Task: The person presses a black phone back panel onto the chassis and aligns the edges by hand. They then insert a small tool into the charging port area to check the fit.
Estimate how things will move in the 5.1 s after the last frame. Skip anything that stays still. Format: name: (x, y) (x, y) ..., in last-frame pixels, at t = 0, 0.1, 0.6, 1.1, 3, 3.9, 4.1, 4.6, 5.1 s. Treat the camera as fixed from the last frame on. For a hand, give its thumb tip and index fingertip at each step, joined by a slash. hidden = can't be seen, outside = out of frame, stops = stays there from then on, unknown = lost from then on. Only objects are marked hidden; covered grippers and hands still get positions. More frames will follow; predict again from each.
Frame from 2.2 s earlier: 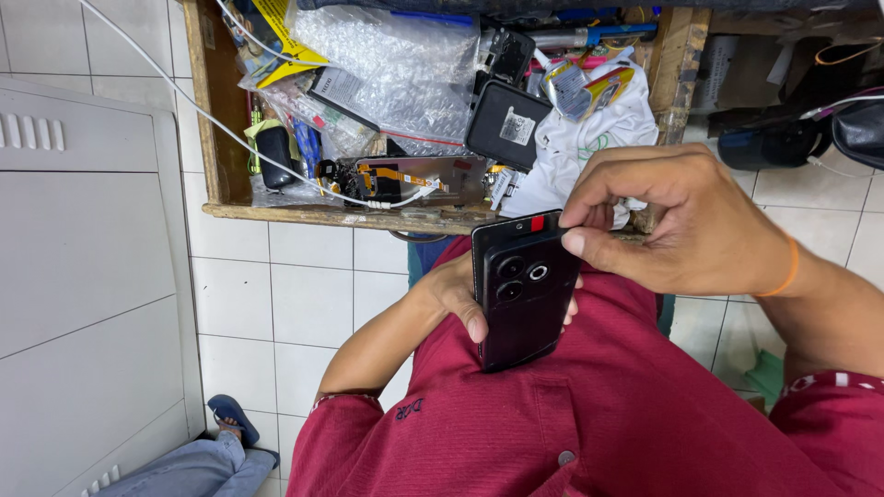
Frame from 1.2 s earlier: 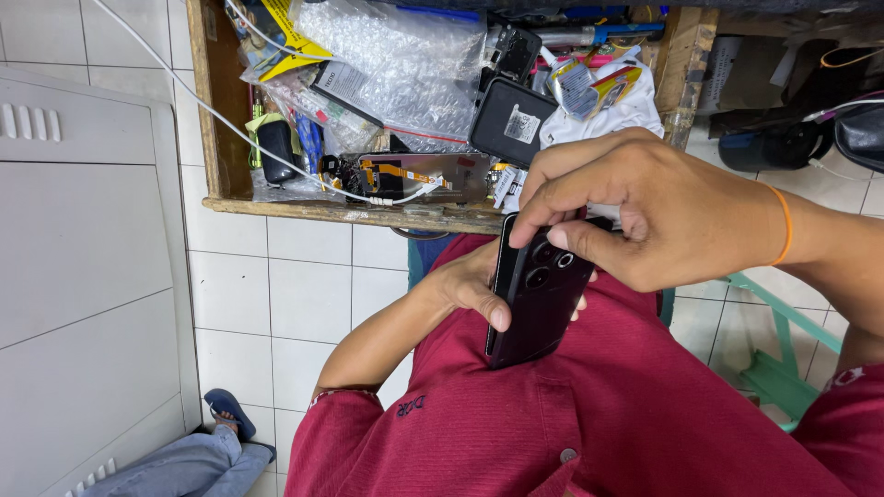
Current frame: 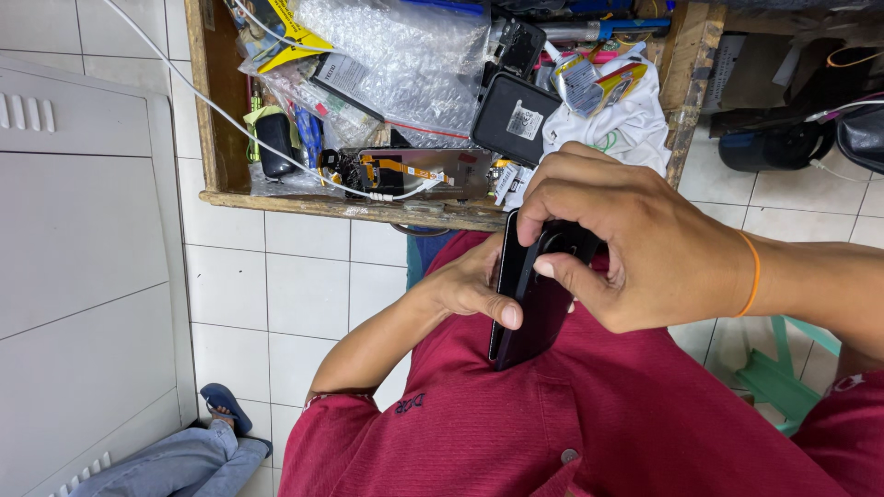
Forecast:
black smartphone with loose screen panel: (536, 295) (533, 290) (489, 180) (445, 152) (524, 176) (530, 167) (510, 176) (448, 204) (452, 210)
left hand: (515, 321)/(567, 234) (510, 314)/(565, 234) (492, 208)/(508, 154) (368, 161)/(470, 101) (506, 227)/(501, 185) (495, 230)/(495, 163) (470, 250)/(464, 163) (419, 273)/(488, 136) (418, 294)/(493, 148)
right hand: (553, 273)/(535, 240) (542, 265)/(523, 224) (533, 323)/(506, 186) (597, 264)/(576, 257) (569, 205)/(572, 188) (569, 206)/(565, 189) (564, 213)/(558, 196) (563, 227)/(543, 215) (547, 234)/(537, 227)

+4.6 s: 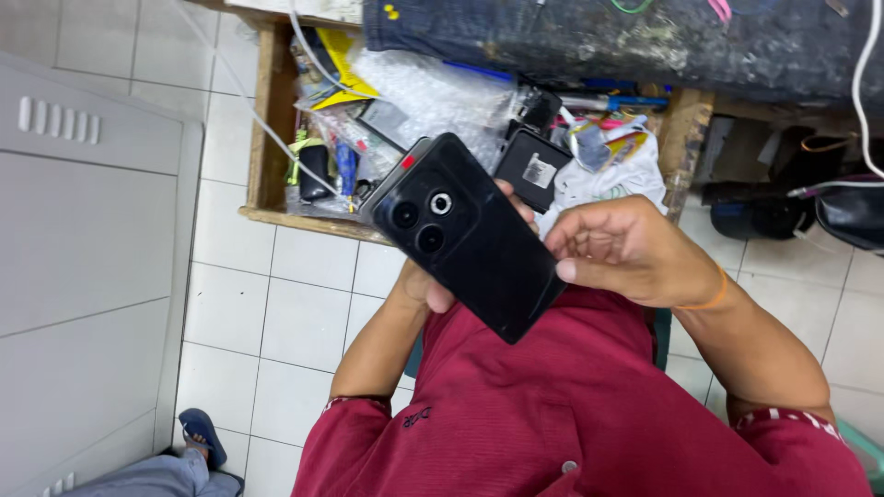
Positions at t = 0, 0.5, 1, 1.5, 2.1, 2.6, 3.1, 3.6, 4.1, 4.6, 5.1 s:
black smartphone with loose screen panel: (467, 237) (470, 243) (485, 280) (502, 310) (508, 316) (509, 315) (512, 314) (515, 316) (517, 318) (536, 320) (539, 323)
left hand: (437, 294)/(508, 183) (434, 314)/(511, 194) (436, 322)/(532, 240) (450, 338)/(542, 284) (455, 345)/(549, 298) (462, 346)/(549, 295) (461, 347)/(558, 284) (461, 349)/(553, 296) (465, 353)/(555, 303) (491, 355)/(568, 303) (505, 351)/(572, 291)
right hand: (566, 271)/(549, 258) (552, 275)/(544, 268) (567, 299)/(560, 187) (558, 340)/(533, 227) (563, 307)/(546, 254) (564, 294)/(548, 253) (556, 309)/(545, 252) (572, 294)/(558, 253) (576, 265)/(569, 258) (569, 269)/(547, 262) (554, 274)/(535, 265)

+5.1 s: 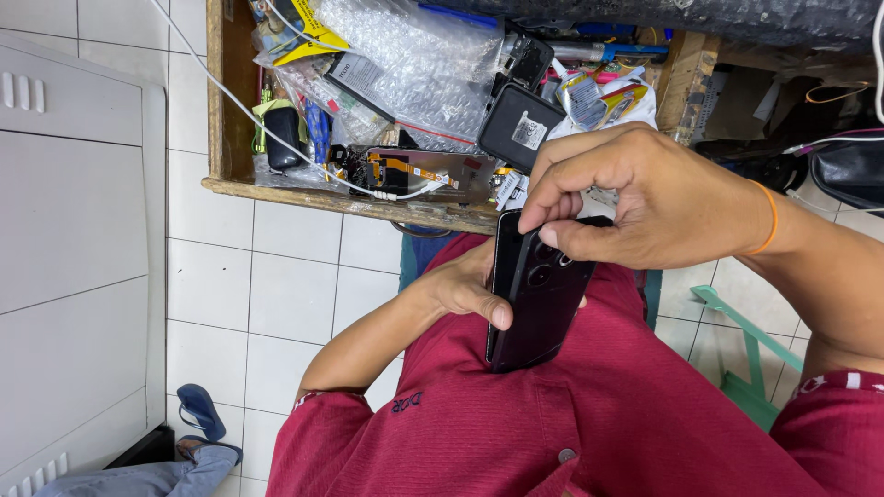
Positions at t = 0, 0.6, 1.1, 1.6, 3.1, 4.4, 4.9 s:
black smartphone with loose screen panel: (539, 293) (534, 292) (527, 282) (500, 205) (473, 159) (486, 161) (562, 233)
left hand: (503, 324)/(571, 255) (501, 322)/(571, 243) (503, 306)/(550, 214) (502, 238)/(523, 193) (393, 134)/(502, 126) (525, 255)/(491, 134) (560, 285)/(535, 168)
right hand: (553, 238)/(532, 229) (541, 249)/(530, 229) (533, 268)/(509, 189) (517, 328)/(522, 225) (541, 235)/(557, 212) (519, 278)/(541, 178) (514, 314)/(637, 201)

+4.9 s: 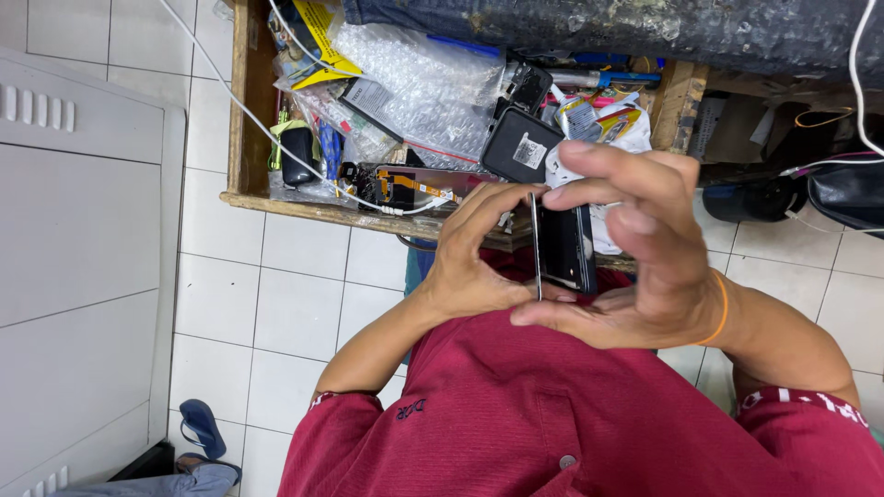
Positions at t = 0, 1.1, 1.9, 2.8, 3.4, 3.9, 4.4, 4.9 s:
black smartphone with loose screen panel: (564, 246) (554, 260) (549, 266) (557, 256) (538, 232) (518, 238) (548, 241) (526, 224)
left hand: (561, 296)/(538, 185) (557, 292)/(527, 186) (551, 283)/(525, 189) (550, 280)/(528, 200) (553, 276)/(522, 182) (544, 310)/(526, 195) (541, 264)/(524, 182) (535, 282)/(560, 236)
right hand: (517, 322)/(630, 212) (513, 317)/(577, 224) (515, 320)/(550, 236) (541, 265)/(547, 203) (543, 268)/(573, 244) (712, 43)/outside (688, 162)/(577, 126) (584, 286)/(515, 207)

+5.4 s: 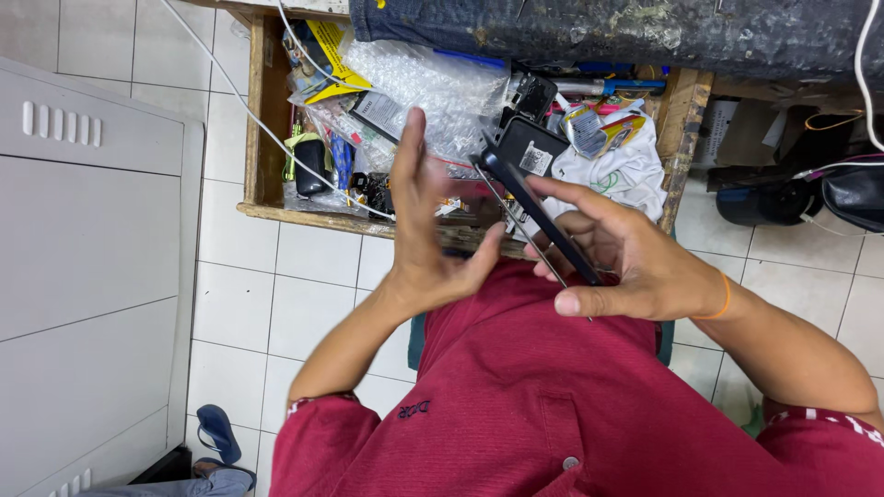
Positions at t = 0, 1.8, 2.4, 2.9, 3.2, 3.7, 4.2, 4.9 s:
black smartphone with loose screen panel: (536, 221) (490, 188) (448, 156) (456, 157) (467, 162) (469, 166) (466, 157) (473, 163)
small thin metal tool: hidden hidden hidden (558, 198) (565, 200) (568, 203) (559, 237) (573, 199)
left hand: (507, 231)/(442, 167) (481, 186)/(422, 110) (440, 193)/(298, 132) (441, 200)/(302, 142) (456, 205)/(312, 146) (458, 212)/(312, 150) (455, 199)/(324, 135) (461, 205)/(320, 144)

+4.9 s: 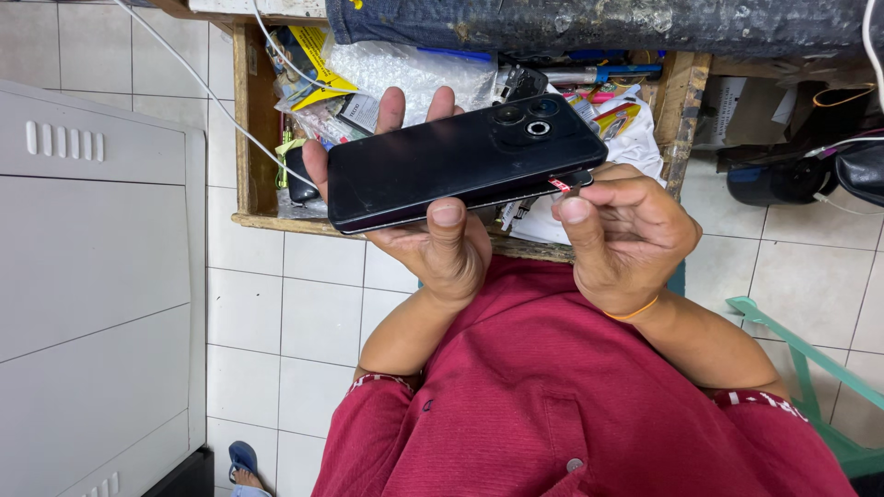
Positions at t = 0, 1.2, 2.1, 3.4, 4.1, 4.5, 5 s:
black smartphone with loose screen panel: (464, 163) (409, 154) (560, 269) (560, 263) stops
small thin metal tool: (569, 193) hidden (569, 332) (560, 337) stops
left hand: (451, 205)/(315, 151) (392, 162)/(309, 106) (581, 272)/(563, 186) (585, 281)/(563, 190) stops
right hand: (571, 200)/(584, 191) (552, 284)/(557, 276) (586, 330)/(574, 320) (578, 344)/(566, 336) stops

